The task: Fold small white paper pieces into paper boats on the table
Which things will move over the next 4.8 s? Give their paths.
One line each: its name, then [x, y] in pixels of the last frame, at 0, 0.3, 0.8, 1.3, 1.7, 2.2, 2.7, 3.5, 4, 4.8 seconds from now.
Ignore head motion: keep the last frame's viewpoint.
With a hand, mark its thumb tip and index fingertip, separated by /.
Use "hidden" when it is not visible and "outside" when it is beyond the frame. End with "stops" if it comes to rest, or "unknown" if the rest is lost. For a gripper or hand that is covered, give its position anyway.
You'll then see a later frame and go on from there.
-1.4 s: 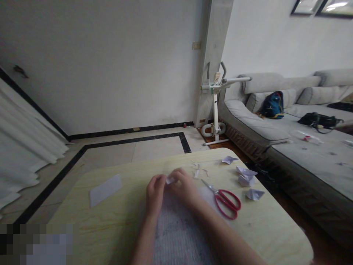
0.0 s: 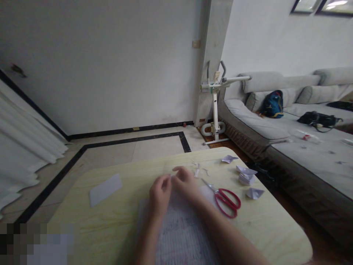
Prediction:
left hand: [170, 179]/[171, 177] [170, 180]/[171, 177] [172, 181]/[173, 179] [171, 180]/[172, 179] [172, 181]/[174, 179] [170, 179]/[171, 177] [168, 176]/[167, 174] [162, 175]/[167, 183] [169, 178]/[171, 181] [175, 181]/[176, 183]
right hand: [175, 178]/[173, 171] [176, 180]/[173, 171] [178, 180]/[174, 171] [177, 179]/[174, 170] [178, 180]/[174, 170] [178, 180]/[174, 170] [176, 178]/[173, 170] [171, 178]/[167, 177] [175, 175]/[173, 175] [175, 174]/[174, 176]

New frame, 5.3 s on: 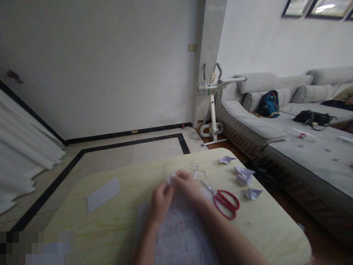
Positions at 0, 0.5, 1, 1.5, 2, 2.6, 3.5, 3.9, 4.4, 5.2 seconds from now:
left hand: [174, 185]/[176, 188] [174, 184]/[176, 189] [169, 182]/[168, 192] [166, 180]/[168, 183] [165, 180]/[167, 182] [164, 180]/[166, 180] [171, 183]/[170, 175] [169, 181]/[170, 178] [169, 181]/[166, 175] [167, 180]/[168, 181]
right hand: [172, 177]/[173, 180] [173, 176]/[175, 182] [172, 177]/[173, 183] [171, 178]/[174, 183] [168, 187]/[167, 174] [168, 182]/[170, 183] [175, 177]/[174, 182] [172, 180]/[170, 178] [172, 177]/[171, 179] [170, 178]/[172, 180]

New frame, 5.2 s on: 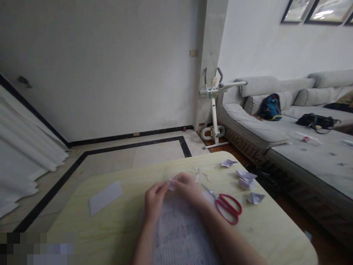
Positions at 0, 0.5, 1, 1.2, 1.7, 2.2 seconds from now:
left hand: [168, 183]/[169, 184] [168, 183]/[168, 184] [169, 184]/[167, 185] [169, 184]/[167, 186] [169, 186]/[167, 185] [165, 184]/[169, 193]

